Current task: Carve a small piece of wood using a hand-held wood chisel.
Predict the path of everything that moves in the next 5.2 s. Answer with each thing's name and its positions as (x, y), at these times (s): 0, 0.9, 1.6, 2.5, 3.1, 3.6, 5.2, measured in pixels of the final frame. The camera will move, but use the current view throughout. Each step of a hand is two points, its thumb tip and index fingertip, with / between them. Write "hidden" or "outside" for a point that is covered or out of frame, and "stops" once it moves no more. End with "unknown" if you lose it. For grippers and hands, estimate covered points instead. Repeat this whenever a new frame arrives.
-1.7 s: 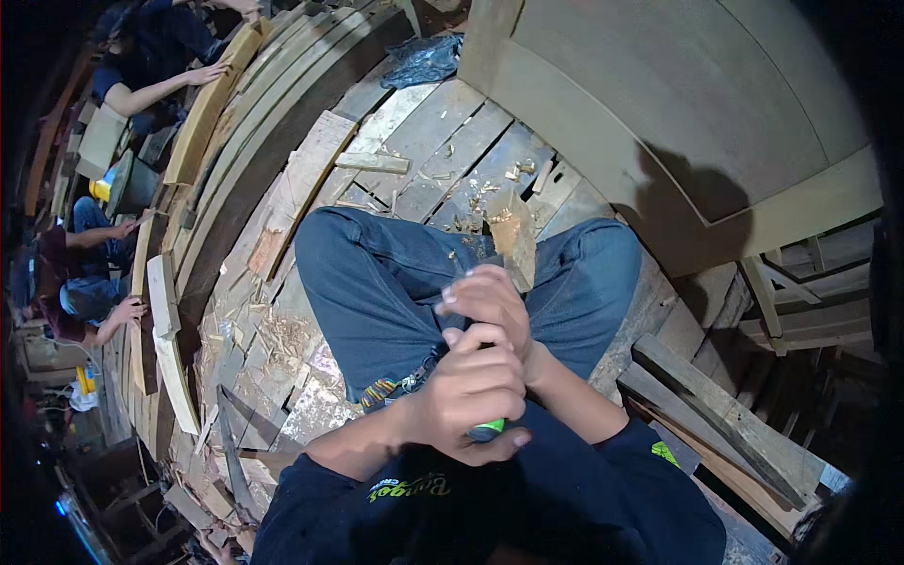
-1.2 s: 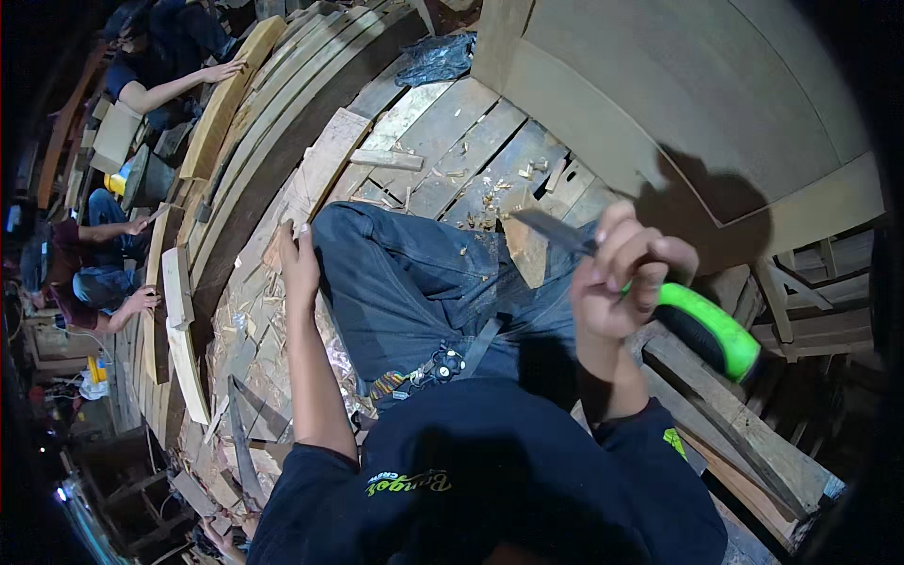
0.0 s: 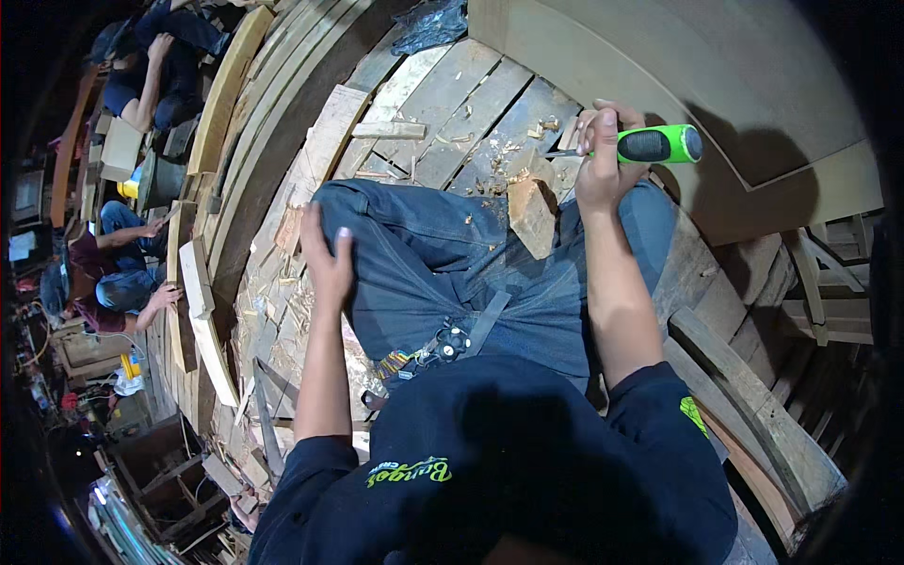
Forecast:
green and black handled chisel: (610, 147) (600, 145) (598, 144) (596, 142) stops
left hand: (341, 231)/(311, 207) (430, 327)/(428, 275) (422, 343)/(425, 290) (321, 256)/(307, 223) (300, 214)/(324, 209) (298, 214)/(322, 212) (344, 297)/(372, 288)
right hand: (600, 109)/(595, 101) (589, 108)/(582, 103) (586, 107)/(580, 102) (583, 105)/(576, 102) (580, 98)/(574, 96) stops

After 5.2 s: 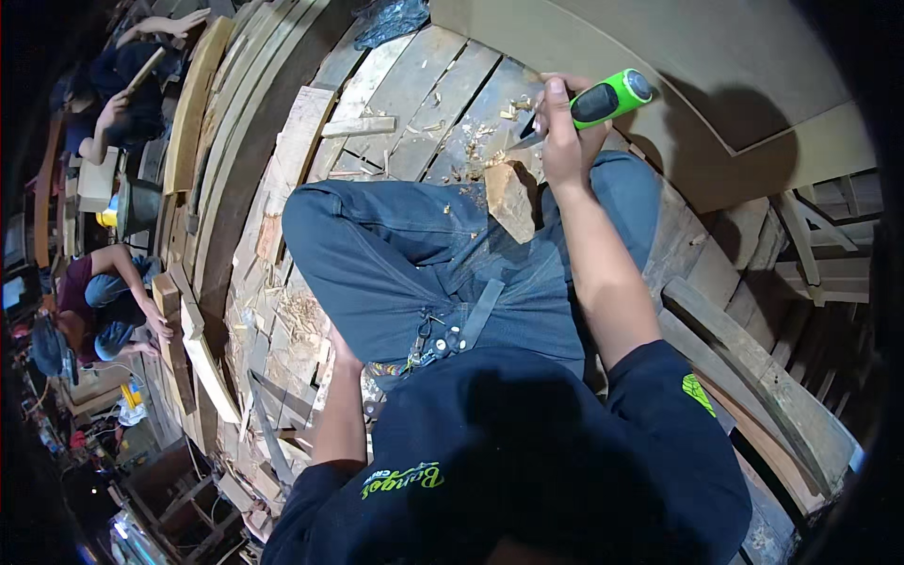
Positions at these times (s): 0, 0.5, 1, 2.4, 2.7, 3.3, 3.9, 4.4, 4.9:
green and black handled chisel: (568, 116) (569, 120) (568, 120) (575, 162) (427, 250) (383, 213) (379, 162) stops
left hand: (332, 301)/(360, 289) (353, 311)/(378, 302) (358, 325)/(381, 319) (294, 303)/(305, 292) (296, 304)/(388, 300) (382, 264)/(382, 242) (381, 210)/(367, 195) stops
right hand: (550, 79)/(543, 78) (550, 84)/(540, 83) (550, 82)/(541, 82) (526, 140)/(523, 123) (395, 287)/(382, 281) (558, 281)/(541, 264) (586, 273)/(584, 258) (590, 306)/(594, 266) (509, 353)/(505, 307)

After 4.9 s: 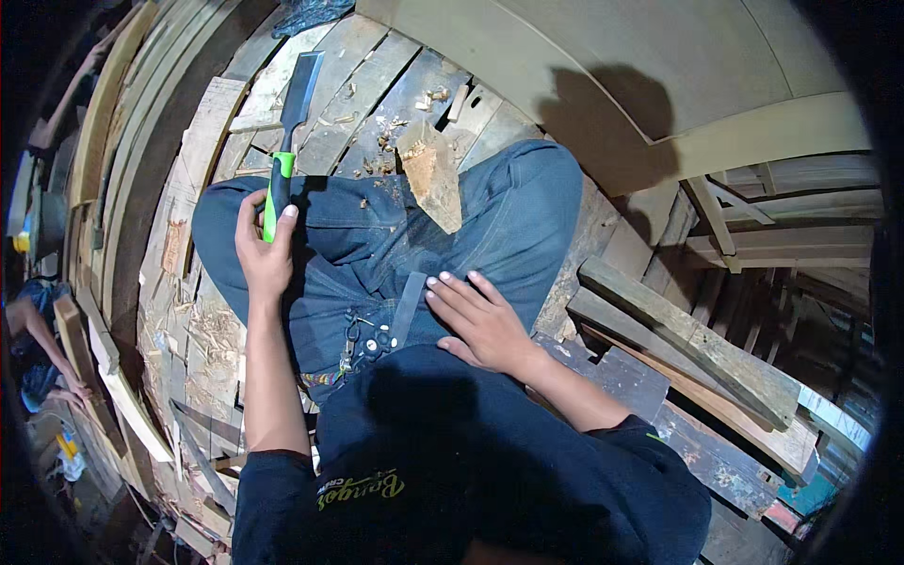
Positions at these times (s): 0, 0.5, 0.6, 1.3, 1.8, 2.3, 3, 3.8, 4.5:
green and black handled chisel: (285, 153) (281, 150) (281, 150) (252, 153) (268, 152) (102, 275) (385, 250) (405, 239) (380, 235)
small carved wood block: (431, 177) (431, 177) (431, 177) (421, 159) (379, 178) (378, 179) (369, 177) (372, 177) (379, 171)
left hand: (291, 206)/(276, 195) (287, 203)/(272, 192) (286, 202)/(271, 190) (265, 198)/(258, 191) (276, 200)/(268, 191) (142, 304)/(139, 237) (396, 295)/(361, 234) (434, 332)/(425, 260) (403, 288)/(388, 236)
right hand: (439, 345)/(429, 299) (601, 271)/(608, 247) (584, 253)/(593, 224) (428, 194)/(426, 167) (399, 200)/(400, 178) (399, 209)/(403, 178) (398, 229)/(398, 187) (399, 230)/(403, 181) (391, 231)/(406, 181)

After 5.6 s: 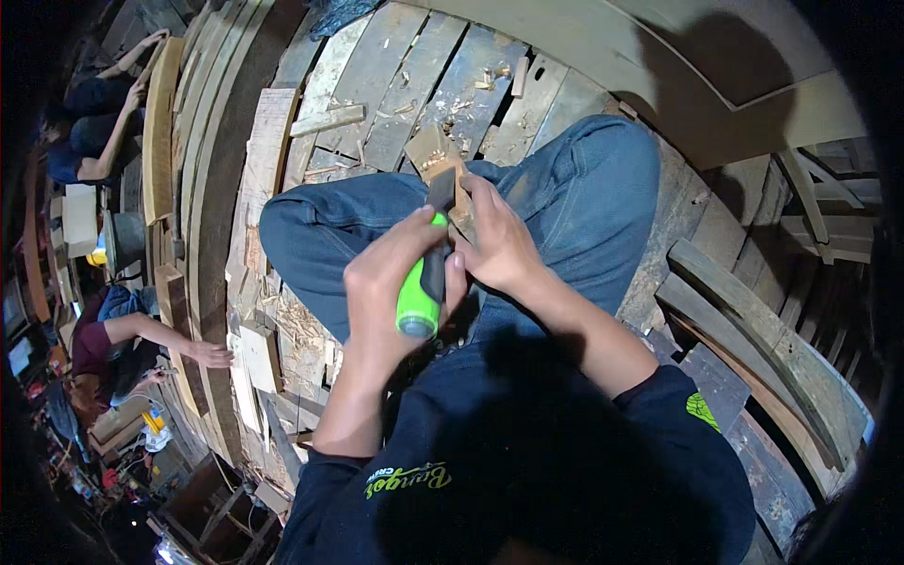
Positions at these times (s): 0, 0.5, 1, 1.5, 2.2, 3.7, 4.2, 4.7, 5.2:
green and black handled chisel: (435, 233) (441, 239) (428, 218) (434, 266) (438, 274) (438, 263) (449, 275) (439, 235) (439, 263)
left hand: (451, 253)/(442, 228) (461, 262)/(450, 232) (449, 239)/(436, 217) (453, 291)/(437, 266) (467, 304)/(454, 283) (465, 297)/(454, 283) (469, 299)/(462, 285) (464, 264)/(457, 250) (458, 279)/(448, 265)
right hand: (457, 232)/(466, 179) (459, 230)/(465, 174) (456, 235)/(461, 172) (458, 233)/(461, 178) (464, 227)/(467, 180) (464, 233)/(472, 181) (464, 230)/(474, 179) (466, 236)/(478, 182) (462, 233)/(484, 182)

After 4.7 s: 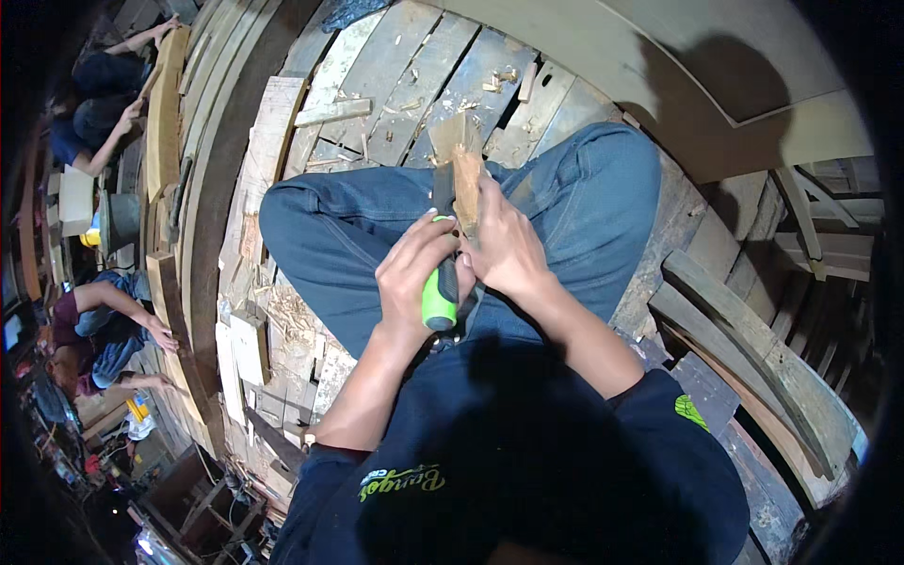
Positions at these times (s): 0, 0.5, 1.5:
green and black handled chisel: (444, 230) (443, 258) (444, 235)

